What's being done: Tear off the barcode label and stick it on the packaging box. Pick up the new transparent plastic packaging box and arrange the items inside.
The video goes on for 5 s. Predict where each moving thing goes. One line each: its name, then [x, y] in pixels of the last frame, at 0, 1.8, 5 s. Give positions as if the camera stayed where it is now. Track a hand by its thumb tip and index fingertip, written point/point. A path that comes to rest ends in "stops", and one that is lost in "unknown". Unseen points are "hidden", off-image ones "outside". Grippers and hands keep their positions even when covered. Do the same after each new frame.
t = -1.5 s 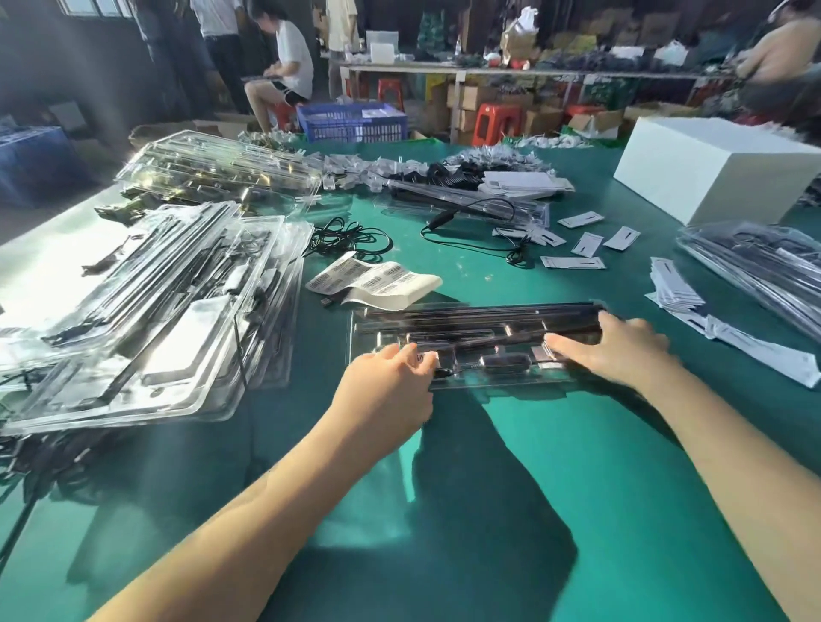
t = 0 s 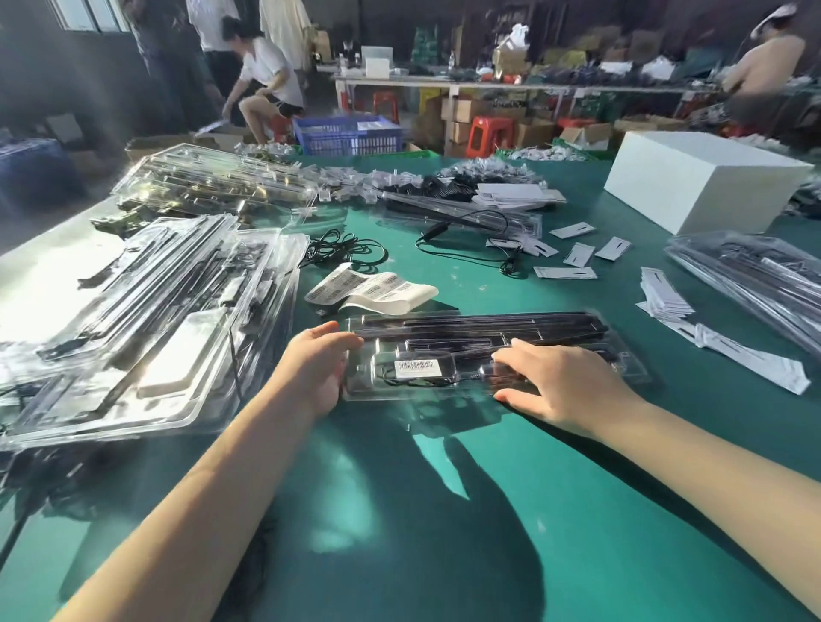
clear plastic package with black parts: [488, 355] hidden [727, 209]
clear plastic package with black parts: [139, 289] [139, 289] [480, 135]

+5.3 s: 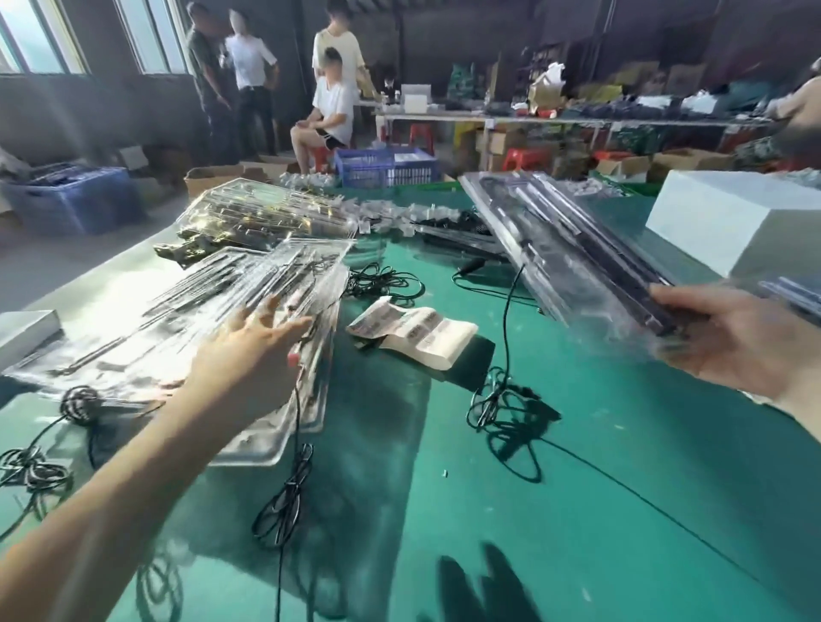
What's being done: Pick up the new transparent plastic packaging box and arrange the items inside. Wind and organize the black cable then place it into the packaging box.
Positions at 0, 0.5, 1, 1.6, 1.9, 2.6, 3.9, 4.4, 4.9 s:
clear plastic package with black parts: [571, 263] [548, 274] [527, 278] [447, 300] [458, 316] [456, 402] [454, 425] stops
black USB cable: [494, 398] [473, 473] [471, 510] [512, 424] [559, 340] [602, 352] [566, 376] [570, 371] [574, 369]
right hand: [650, 294]/[625, 299] [640, 330]/[609, 315] [631, 358]/[599, 324] [482, 430]/[576, 330] [544, 408]/[571, 385] [597, 329]/[611, 320] [557, 331]/[554, 305] [568, 326]/[577, 315] [532, 357]/[538, 338]

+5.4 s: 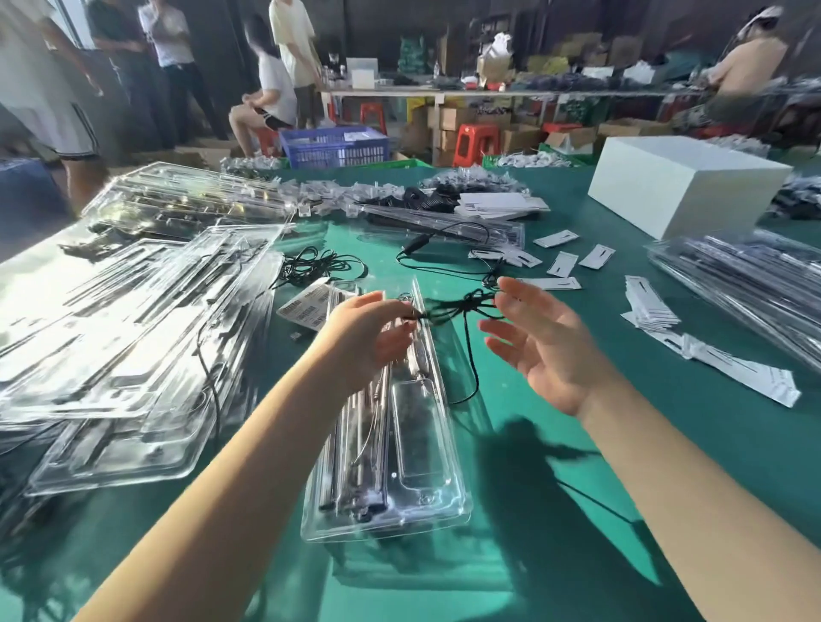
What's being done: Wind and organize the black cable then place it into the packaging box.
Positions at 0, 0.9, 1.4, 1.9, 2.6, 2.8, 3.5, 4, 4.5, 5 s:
black USB cable: [459, 308] [400, 299] [403, 310] [390, 301] [419, 304] [421, 307] [439, 360] [450, 365] [427, 392] [432, 375]
left hand: [416, 307]/[393, 293] [416, 278]/[430, 266] [410, 261]/[429, 279] [399, 270]/[404, 263] [432, 301]/[440, 282] [435, 308]/[445, 292] [466, 401]/[442, 368] [456, 394]/[458, 331] [457, 394]/[441, 315] [444, 368]/[445, 316]
right hand: [497, 305]/[495, 281] [403, 319]/[406, 336] [428, 281]/[418, 300] [414, 327]/[421, 311] [435, 316]/[436, 286] [438, 303]/[447, 277] [447, 392]/[459, 383] [463, 385]/[465, 328] [460, 384]/[457, 363] [461, 391]/[447, 356]

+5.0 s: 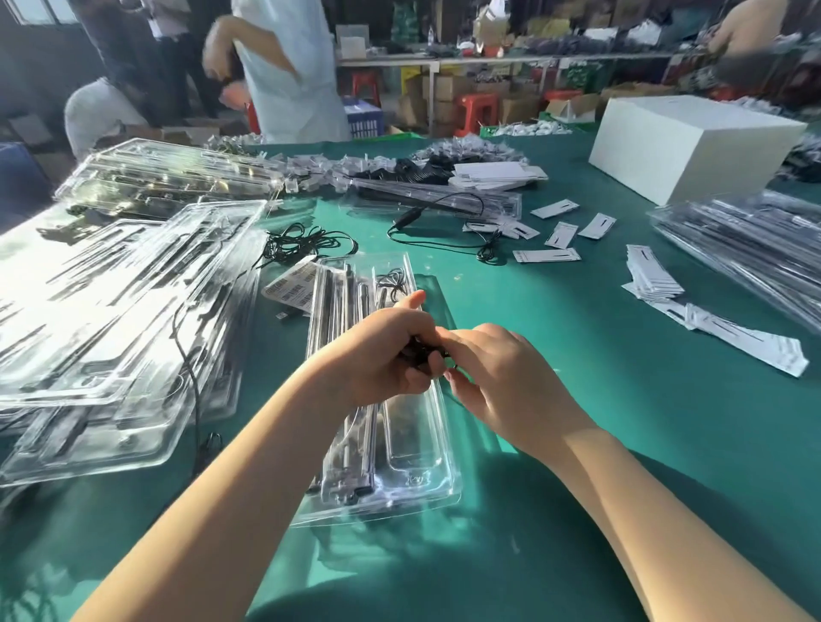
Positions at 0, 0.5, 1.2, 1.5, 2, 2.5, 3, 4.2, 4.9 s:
clear plastic package with black parts: [372, 395] [372, 395] [392, 330] [405, 317] stops
black USB cable: [421, 353] [447, 337] [496, 331] [501, 324] [390, 375] [399, 382] [403, 382] [419, 375] [409, 365]
left hand: [434, 345]/[435, 290] [443, 285]/[432, 307] [389, 425]/[442, 383] [431, 409]/[434, 383] [382, 352]/[370, 364] [386, 360]/[373, 368] [377, 366]/[391, 349] [411, 384]/[414, 359] [413, 424]/[410, 381]
right hand: [452, 368]/[436, 332] [444, 354]/[444, 342] [480, 339]/[481, 339] [494, 335]/[493, 333] [426, 346]/[412, 340] [429, 360]/[395, 350] [406, 362]/[400, 355] [431, 364]/[417, 351] [722, 332]/[767, 335]

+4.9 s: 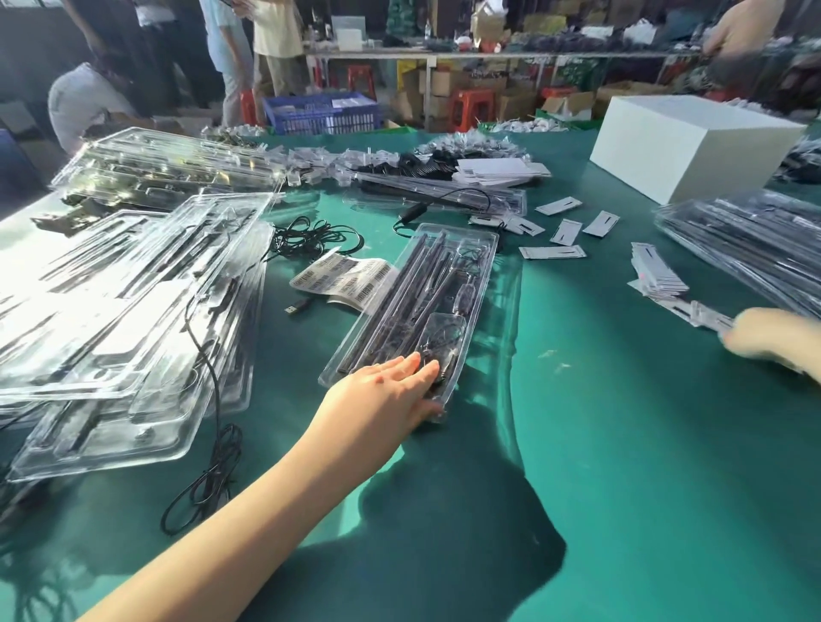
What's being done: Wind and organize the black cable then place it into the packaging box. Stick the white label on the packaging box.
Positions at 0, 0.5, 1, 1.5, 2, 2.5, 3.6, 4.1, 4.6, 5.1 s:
clear plastic package with black parts: [417, 308] [417, 308] [417, 308] [417, 308] [417, 308] [417, 308] [404, 306] [415, 298] [397, 296] [359, 280]
black USB cable: [439, 355] [439, 355] [439, 355] [439, 355] [439, 355] [439, 355] [427, 364] [439, 354] [445, 361] [427, 329]
small white product label: [721, 323] [735, 321] [489, 345] [483, 360] [446, 343] [433, 336] [431, 337] [442, 321] [443, 321] [414, 297]
left hand: [428, 420]/[424, 377] [434, 392]/[434, 353] [424, 382]/[424, 354] [426, 382]/[425, 354] [422, 380]/[421, 353] [427, 380]/[424, 349] [441, 401]/[443, 398] [433, 364]/[428, 336] [394, 336]/[387, 331] [374, 323]/[366, 320]
right hand: [727, 329]/[770, 332] [737, 318]/[743, 308] [511, 355]/[505, 341] [484, 359]/[481, 354] [450, 343]/[442, 333] [446, 330]/[431, 329] [454, 333]/[460, 339] [460, 307]/[446, 333] [453, 320]/[442, 334] [446, 353]/[452, 350]

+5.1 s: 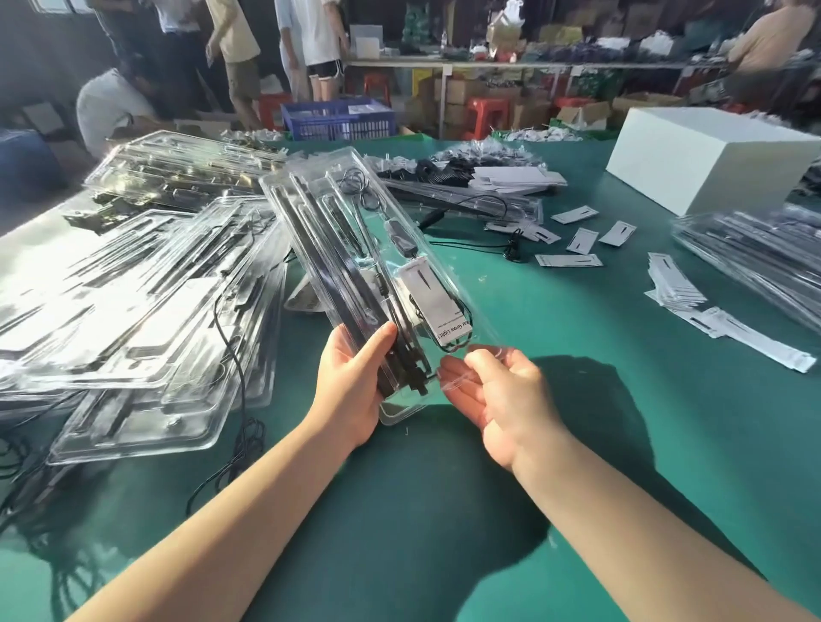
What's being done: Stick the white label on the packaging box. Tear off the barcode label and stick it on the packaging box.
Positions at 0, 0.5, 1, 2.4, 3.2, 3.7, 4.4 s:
clear plastic package with black parts: [378, 282] [432, 297] [455, 317] [459, 370] stops
black USB cable: [448, 331] [480, 353] hidden [555, 349] stops
small white product label: [432, 300] [473, 316] hidden hidden hidden hidden hidden
sheet of barcode labels: [305, 295] [305, 295] [305, 295] [419, 272] [521, 317] [577, 326] [531, 256]
small barcode sticker: hidden hidden hidden hidden [501, 313] [512, 328] [419, 254]
left hand: [394, 325]/[385, 321] [413, 329]/[416, 337] [434, 367]/[454, 353] [431, 378]/[435, 357] [475, 330]/[484, 283] [517, 340]/[512, 338] [419, 236]/[413, 243]
right hand: [463, 356]/[469, 353] [471, 277]/[453, 292] [617, 298]/[546, 292] [445, 254]/[460, 238] [530, 340]/[518, 331] [499, 356]/[501, 353] [553, 258]/[599, 243]

